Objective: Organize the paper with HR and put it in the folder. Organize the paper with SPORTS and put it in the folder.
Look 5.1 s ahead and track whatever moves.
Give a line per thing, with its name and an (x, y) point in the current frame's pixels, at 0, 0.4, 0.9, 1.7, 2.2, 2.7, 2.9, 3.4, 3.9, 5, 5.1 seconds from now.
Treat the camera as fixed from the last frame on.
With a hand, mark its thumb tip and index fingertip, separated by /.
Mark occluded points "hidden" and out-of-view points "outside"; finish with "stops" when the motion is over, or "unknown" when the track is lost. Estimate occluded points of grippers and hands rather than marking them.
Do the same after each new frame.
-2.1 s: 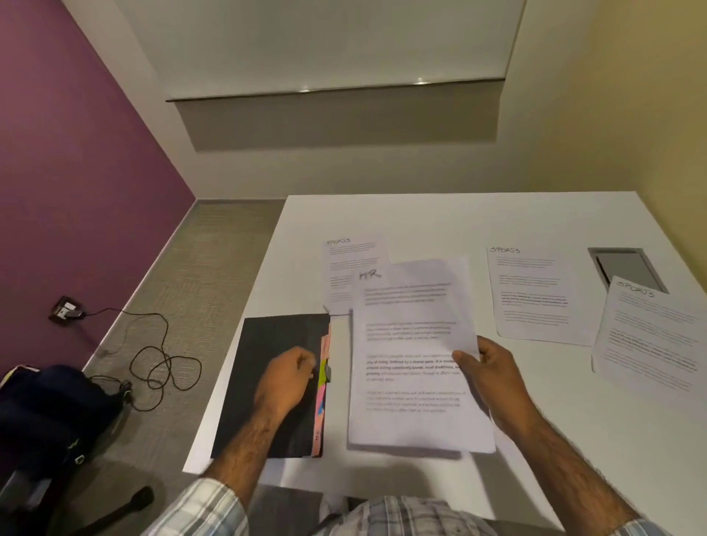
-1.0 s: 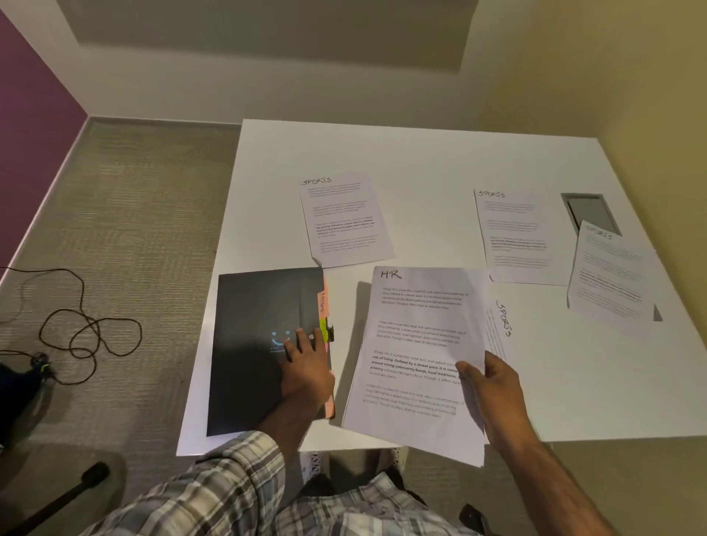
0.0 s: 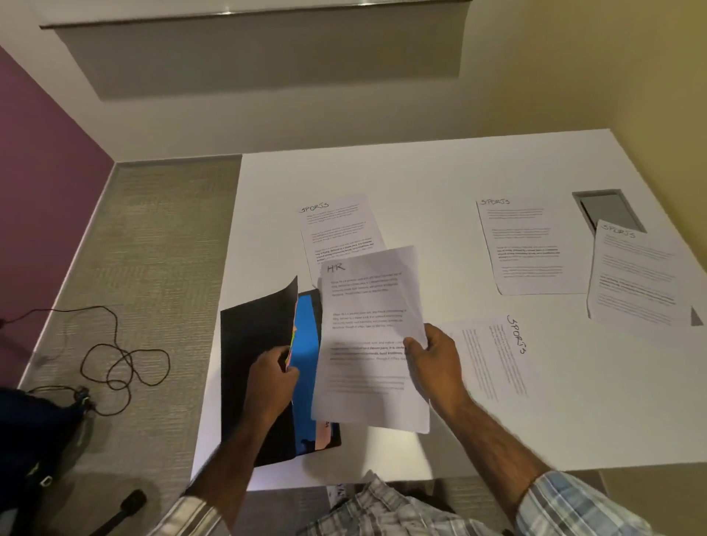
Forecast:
black expanding folder with smiley: (268, 374) (262, 372) (280, 364) (297, 362) (295, 341) stops
stack of papers labeled HR: (370, 340) (329, 351) (315, 358) (339, 391) hidden hidden hidden hidden hidden hidden hidden
paper sheet labeled SPORTS: (484, 362) (484, 362) (484, 362) (484, 362) (484, 362) (568, 362) (617, 352) outside outside outside outside
paper sheet labeled SPORTS: (527, 244) (527, 244) (527, 244) (527, 244) (527, 244) (527, 244) (527, 244) (527, 244) (514, 232) (502, 237) (499, 235)
left hand: (292, 370)/(290, 350) (299, 358)/(291, 342) (309, 342)/(300, 329) (334, 352)/(329, 346) (392, 336)/(386, 307) (448, 362)/(435, 320) (461, 348)/(450, 327) (494, 298)/(498, 303) (525, 256)/(514, 263) (528, 242)/(530, 243) (550, 244)/(549, 246)
right hand: (411, 342)/(405, 336) (362, 342)/(364, 353) (312, 342)/(315, 341) (348, 341)/(361, 327) (436, 365)/(455, 351) (540, 391)/(551, 397) (545, 372)/(549, 372) (589, 330)/(586, 333) (633, 290)/(626, 283) (629, 260)/(621, 257) (628, 251)/(627, 250)

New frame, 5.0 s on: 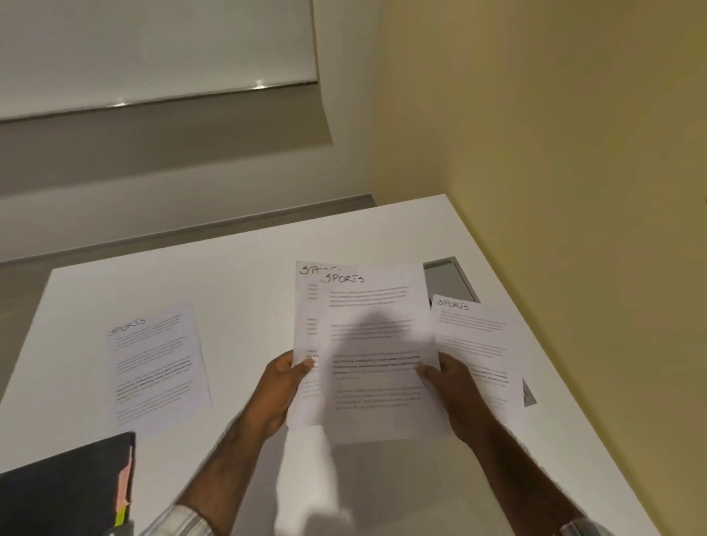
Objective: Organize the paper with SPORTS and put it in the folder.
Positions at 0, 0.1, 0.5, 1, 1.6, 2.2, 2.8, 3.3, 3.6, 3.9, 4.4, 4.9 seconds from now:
paper sheet labeled SPORTS: (378, 354) (372, 357) (327, 384) (345, 385) (323, 379) (354, 377) (363, 374) hidden hidden hidden hidden hidden
paper sheet labeled SPORTS: (157, 367) (157, 367) (157, 367) (168, 371) (242, 401) (212, 382) (285, 383) (314, 392) (292, 393) (286, 403) (301, 392) (226, 340)
paper sheet labeled SPORTS: (481, 356) (481, 356) (481, 356) (481, 356) (481, 356) (481, 356) (481, 356) (481, 356) (474, 359) (473, 365) (456, 354) (310, 354)
left hand: (314, 362)/(321, 359) (321, 371)/(327, 369) (275, 384)/(281, 401) (231, 408)/(192, 397) (228, 418)/(179, 422) (155, 407)/(158, 403) (247, 396)/(247, 380) (301, 425)/(302, 394) (278, 423)/(280, 399) (272, 432)/(278, 409) (277, 421)/(281, 399) (271, 404)/(289, 387)
right hand: (419, 367)/(414, 363) (410, 362)/(411, 359) (368, 371)/(368, 373) (385, 380)/(377, 369) (362, 373)/(359, 366) (395, 376)/(389, 369) (366, 372)/(356, 362) (403, 366)/(399, 385) (420, 454)/(455, 411) (436, 428)/(453, 427) (446, 380)/(441, 369) (310, 479)/(288, 459)

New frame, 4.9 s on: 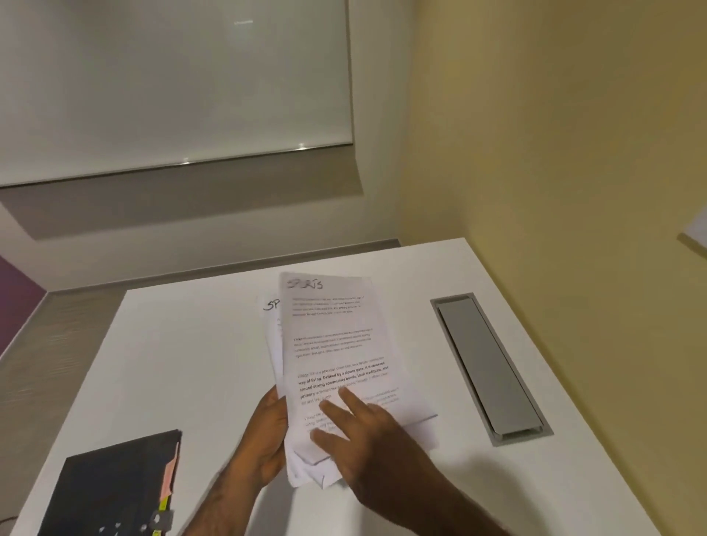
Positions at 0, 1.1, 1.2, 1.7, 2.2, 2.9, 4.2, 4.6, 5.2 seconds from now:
paper sheet labeled SPORTS: (340, 359) (349, 396) (352, 400) (363, 442) (360, 414) (366, 424) (360, 429) (329, 442) (253, 481)
left hand: (309, 389)/(323, 379) (306, 412)/(300, 382) (314, 418)/(305, 389) (320, 422)/(328, 419) (325, 431)/(320, 409) (320, 435)/(326, 420) (322, 446)/(327, 430) (279, 444)/(289, 441) outside
right hand: (337, 455)/(320, 436) (383, 402)/(380, 387) (385, 408)/(384, 388) (400, 421)/(389, 414) (382, 429)/(378, 397) (407, 426)/(395, 401) (395, 433)/(387, 416) (372, 445)/(365, 447) (274, 484)/(268, 489)

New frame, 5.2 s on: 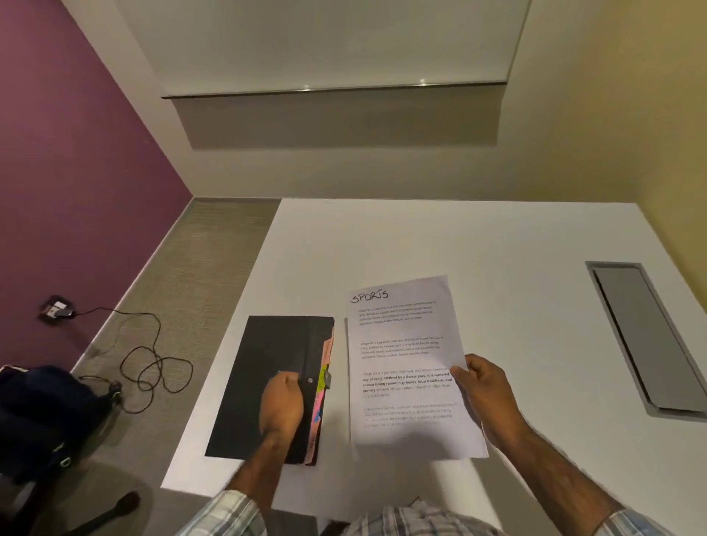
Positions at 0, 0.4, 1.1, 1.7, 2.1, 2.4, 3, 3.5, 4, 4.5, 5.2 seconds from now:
black expanding folder with smiley: (272, 385) (272, 385) (267, 382) (261, 376) (268, 372) (271, 371) (277, 372) (289, 366) (292, 367) (298, 366) (304, 371)
paper sheet labeled SPORTS: (411, 370) (390, 390) (365, 387) (325, 385) (330, 369) (323, 377) (318, 377) (319, 361) (320, 365) hidden hidden
left hand: (292, 376)/(303, 389) (324, 387)/(284, 356) (297, 383)/(298, 384) (298, 371)/(302, 373) (302, 367)/(303, 371) (306, 367)/(308, 361) (313, 362)/(309, 353) (315, 352)/(311, 342) (315, 356)/(310, 339) (336, 356)/(331, 346) (309, 388)/(298, 359)
right hand: (452, 372)/(447, 374) (429, 398)/(424, 404) (404, 400)/(397, 400) (361, 387)/(353, 387) (372, 373)/(362, 374) (348, 372)/(344, 370) (326, 360)/(328, 360) (318, 355)/(317, 358) (318, 362)/(310, 367) (343, 365)/(339, 372) (331, 388)/(339, 361)

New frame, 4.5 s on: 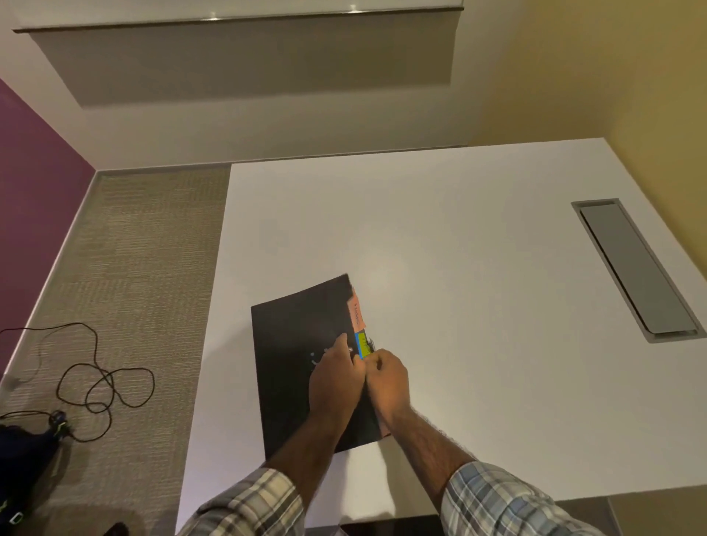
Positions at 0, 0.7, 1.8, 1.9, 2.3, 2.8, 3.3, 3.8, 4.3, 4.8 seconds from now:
black expanding folder with smiley: (313, 367) (313, 367) (313, 366) (314, 366) (312, 368) (324, 364) (426, 302) (495, 280) (497, 277) (491, 275)
left hand: (360, 349)/(349, 338) (327, 386)/(304, 356) (328, 385)/(303, 353) (328, 386)/(304, 354) (299, 404)/(263, 381) (278, 370)/(271, 373) (379, 309)/(375, 296) (451, 280)/(440, 269) (456, 283)/(450, 273) (470, 294)/(455, 276)
right hand: (366, 356)/(362, 365) (354, 383)/(355, 350) (336, 395)/(351, 351) (335, 397)/(350, 351) (361, 382)/(372, 366) (377, 364)/(378, 356) (488, 314)/(488, 309) (548, 288)/(548, 285) (546, 282)/(547, 280) (529, 294)/(539, 274)

